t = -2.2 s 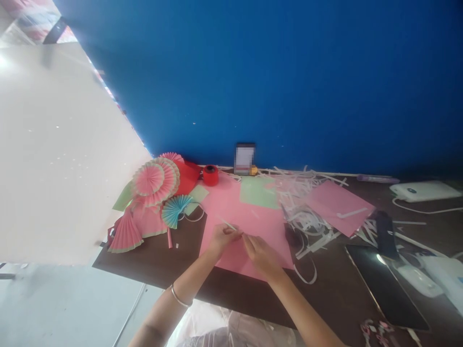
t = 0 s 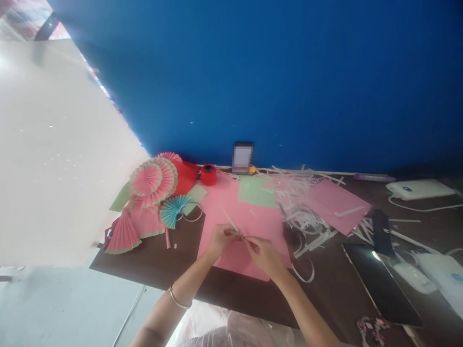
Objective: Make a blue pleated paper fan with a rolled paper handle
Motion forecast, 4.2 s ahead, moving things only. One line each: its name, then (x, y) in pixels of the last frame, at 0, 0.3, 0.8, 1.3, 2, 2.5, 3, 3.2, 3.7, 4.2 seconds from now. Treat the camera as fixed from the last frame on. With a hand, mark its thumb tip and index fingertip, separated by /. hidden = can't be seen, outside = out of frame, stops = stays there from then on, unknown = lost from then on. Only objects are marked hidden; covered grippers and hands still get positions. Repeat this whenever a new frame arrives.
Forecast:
thin rolled paper stick: (234, 226) (232, 225) (239, 233) (233, 225) (230, 226) (233, 225) (235, 219) (240, 217) (247, 229) (246, 233)
left hand: (245, 234)/(241, 236) (246, 234)/(244, 239) (244, 234)/(242, 241) (246, 232)/(241, 246) (237, 225)/(236, 244) (233, 216)/(240, 216) (237, 215)/(246, 217) (242, 219)/(244, 232) (242, 233)/(247, 234) (242, 235)/(247, 232)
right hand: (247, 240)/(241, 242) (247, 241)/(243, 243) (248, 240)/(244, 245) (249, 242)/(245, 245) (245, 241)/(246, 254) (241, 241)/(236, 248) (242, 238)/(237, 248) (254, 235)/(252, 228) (260, 236)/(252, 233) (256, 238)/(248, 234)

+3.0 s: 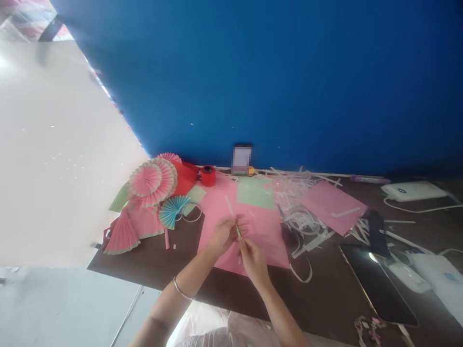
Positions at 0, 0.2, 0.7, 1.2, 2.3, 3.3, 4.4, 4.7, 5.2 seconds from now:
thin rolled paper stick: (234, 220) (239, 218) (246, 230) (246, 234) (244, 232) (242, 234) (246, 231) (245, 230) (248, 238)
left hand: (237, 215)/(245, 218) (241, 219)/(244, 233) (241, 233)/(246, 235) (242, 236)/(246, 233) (236, 233)/(240, 234) (236, 233)/(241, 238) (234, 232)/(241, 233) (240, 233)/(243, 232) (239, 237)/(242, 241)
right hand: (241, 239)/(236, 249) (253, 236)/(251, 229) (259, 237)/(251, 234) (255, 239)/(248, 235) (248, 232)/(247, 237) (246, 234)/(246, 243) (256, 236)/(249, 234) (253, 233)/(249, 237) (254, 236)/(254, 247)

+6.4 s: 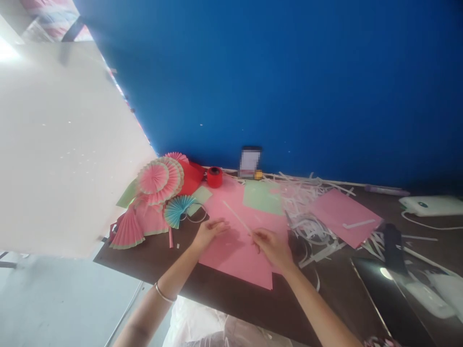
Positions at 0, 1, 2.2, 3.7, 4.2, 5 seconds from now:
thin rolled paper stick: (239, 219) (233, 235) (228, 229) (226, 225) (231, 228) (230, 228)
left hand: (223, 221)/(224, 217) (232, 222)/(237, 223) (226, 216)/(229, 220) (227, 217)/(229, 222) (233, 234)/(233, 222) (232, 227)/(234, 227)
right hand: (251, 231)/(254, 241) (242, 241)/(229, 235) (236, 244)/(229, 243) (229, 234)/(230, 232) (234, 234)/(233, 234) (233, 235)/(235, 238)

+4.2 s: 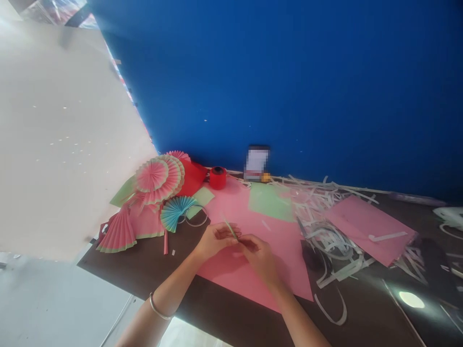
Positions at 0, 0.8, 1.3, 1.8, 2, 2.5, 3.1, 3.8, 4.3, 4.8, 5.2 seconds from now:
thin rolled paper stick: (234, 234) (234, 234) (233, 235) (230, 232) (230, 231) (229, 230) (236, 235) (250, 243) (257, 231) (254, 228) (253, 227)
blue pleated paper fan: (176, 211) (176, 211) (176, 211) (176, 211) (176, 211) (176, 211) (176, 211) (183, 206) (234, 213) stops
left hand: (237, 241)/(237, 228) (236, 233)/(238, 233) (236, 234)/(236, 228) (235, 232)/(233, 226) (235, 232)/(234, 225) (237, 235)/(235, 224) (239, 238)/(239, 230) (180, 213)/(185, 212) (231, 219)/(237, 222) (233, 223)/(239, 219) (233, 224)/(238, 224)
right hand: (238, 241)/(237, 242) (237, 243)/(239, 246) (237, 244)/(239, 246) (239, 243)/(237, 249) (239, 241)/(241, 252) (239, 241)/(246, 254) (240, 242)/(242, 253) (248, 241)/(245, 245) (263, 238)/(257, 237) (267, 234)/(259, 232) (264, 233)/(260, 229)

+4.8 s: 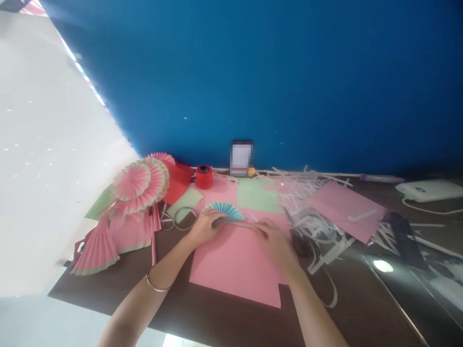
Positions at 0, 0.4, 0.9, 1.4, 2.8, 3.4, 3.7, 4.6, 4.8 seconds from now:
thin rolled paper stick: (245, 224) (244, 223) (242, 225) (240, 231) (255, 229) (250, 231) (247, 231) (241, 233) (241, 232)
blue pleated paper fan: (224, 211) (224, 212) (224, 212) (223, 213) (229, 220) (224, 220) (221, 219) stops
left hand: (223, 221)/(229, 217) (223, 222)/(228, 222) (222, 222)/(226, 224) (222, 220)/(225, 221) (230, 229)/(231, 228) (228, 230)/(231, 228) (223, 227)/(228, 227) (219, 235)/(228, 232) (218, 233)/(229, 230)
right hand: (257, 228)/(250, 227) (254, 228)/(250, 223) (250, 231)/(246, 225) (253, 235)/(249, 238) (245, 227)/(247, 229) (241, 231)/(242, 230) (243, 231)/(251, 221) (242, 234)/(238, 235) (241, 233)/(238, 233)

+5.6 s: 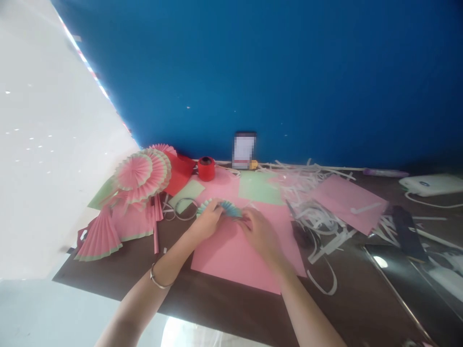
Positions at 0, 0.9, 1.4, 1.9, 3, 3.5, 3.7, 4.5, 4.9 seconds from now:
left hand: (220, 215)/(226, 214) (224, 214)/(227, 217) (224, 220)/(230, 220) (223, 220)/(229, 215) (221, 220)/(216, 224) (220, 217)/(216, 223) (220, 217)/(216, 224) (219, 225)/(224, 220) (218, 225)/(223, 219)
right hand: (240, 220)/(238, 213) (240, 224)/(237, 224) (240, 222)/(239, 223) (241, 222)/(240, 224) (237, 227)/(237, 232) (235, 230)/(234, 236) (236, 230)/(235, 236) (239, 227)/(236, 231) (243, 226)/(240, 230)

